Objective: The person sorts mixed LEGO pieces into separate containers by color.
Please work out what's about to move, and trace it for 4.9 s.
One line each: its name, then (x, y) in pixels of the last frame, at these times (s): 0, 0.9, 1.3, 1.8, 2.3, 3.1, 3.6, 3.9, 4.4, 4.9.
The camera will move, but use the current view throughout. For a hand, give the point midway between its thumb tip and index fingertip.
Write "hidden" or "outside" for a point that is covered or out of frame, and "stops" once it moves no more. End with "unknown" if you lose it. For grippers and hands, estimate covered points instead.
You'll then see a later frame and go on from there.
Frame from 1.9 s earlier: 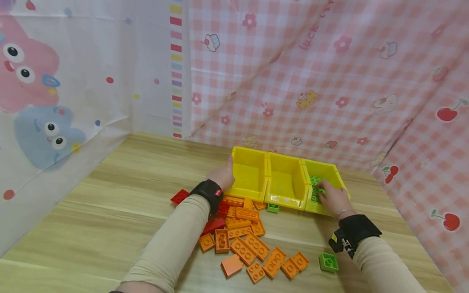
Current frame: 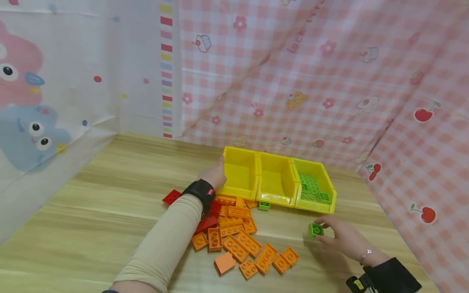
green square brick: (316, 230) (313, 188) (311, 189) (311, 189) (312, 189) (312, 189) hidden hidden hidden hidden
green square brick: (264, 206) (264, 206) (264, 206) (264, 206) (264, 207) (291, 220) (326, 188) (325, 188) (321, 188) (319, 185)
right hand: (309, 226) (306, 187) (306, 186) (293, 182) (266, 207) (292, 220) (317, 187) stops

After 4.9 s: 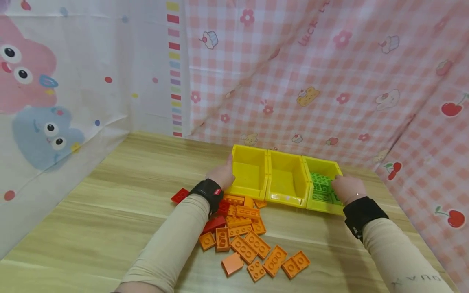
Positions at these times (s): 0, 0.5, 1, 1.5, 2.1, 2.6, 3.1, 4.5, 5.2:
green square brick: (333, 185) (332, 180) (323, 178) hidden hidden hidden hidden hidden hidden
long orange brick: (248, 212) (248, 212) (248, 212) (248, 212) (248, 212) (252, 212) (252, 208) (286, 191) (284, 193)
left hand: (231, 163) (231, 163) (231, 164) (232, 164) (238, 164) (249, 210) (251, 214) (280, 187) (273, 192)
right hand: (333, 189) (333, 184) (323, 182) (333, 177) stops

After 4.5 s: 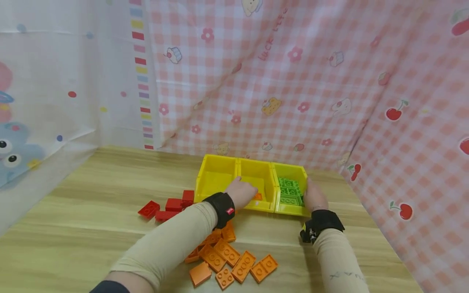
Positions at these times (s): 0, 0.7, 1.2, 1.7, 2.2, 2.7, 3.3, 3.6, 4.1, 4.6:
long orange brick: (210, 230) (210, 230) (210, 230) (214, 228) (212, 227) (218, 217) (259, 184) (255, 188) (253, 193) (253, 195)
left hand: (250, 192) (244, 198) (235, 208) (210, 227) (207, 228) (223, 216) (253, 183) (249, 185) (247, 189) (247, 191)

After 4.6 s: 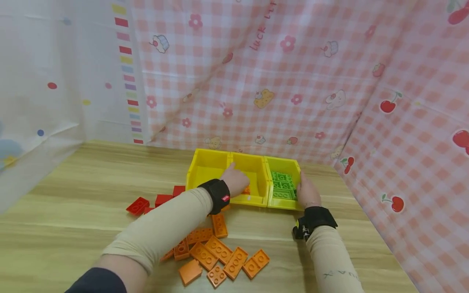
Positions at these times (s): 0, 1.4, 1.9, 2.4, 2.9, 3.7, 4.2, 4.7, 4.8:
long orange brick: (219, 225) (225, 224) (252, 168) (248, 178) (246, 183) (245, 184) (240, 182) stops
left hand: (239, 186) (224, 215) (249, 169) (243, 176) (241, 179) (239, 181) (229, 194) (192, 241) (192, 242)

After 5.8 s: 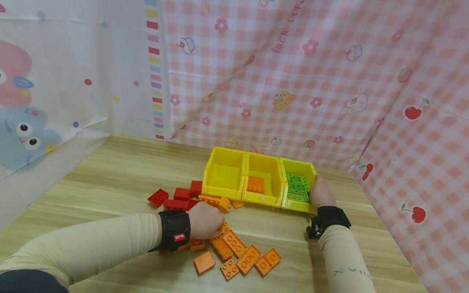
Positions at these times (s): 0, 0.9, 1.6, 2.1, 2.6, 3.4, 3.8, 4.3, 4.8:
long orange brick: (223, 229) (236, 206) (264, 169) (262, 180) (262, 182) (258, 174) stops
long orange brick: (234, 243) (234, 243) (234, 243) (234, 243) (234, 243) (234, 243) (237, 247) (243, 227) (264, 189)
left hand: (217, 227) (232, 206) (258, 168) (258, 172) (257, 174) (248, 200) (231, 235) (238, 221) (259, 185)

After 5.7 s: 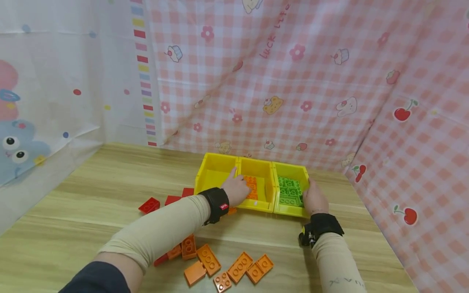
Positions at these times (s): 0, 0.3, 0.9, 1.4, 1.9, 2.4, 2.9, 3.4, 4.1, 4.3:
long orange brick: (240, 267) (240, 267) (242, 265) (242, 261) (253, 212) (258, 188) (253, 189) (252, 188) (248, 187) (248, 187)
left hand: (245, 191) (245, 195) (241, 261) (235, 259) (246, 211) (249, 188) (248, 185) (244, 186) (214, 201) (198, 206)

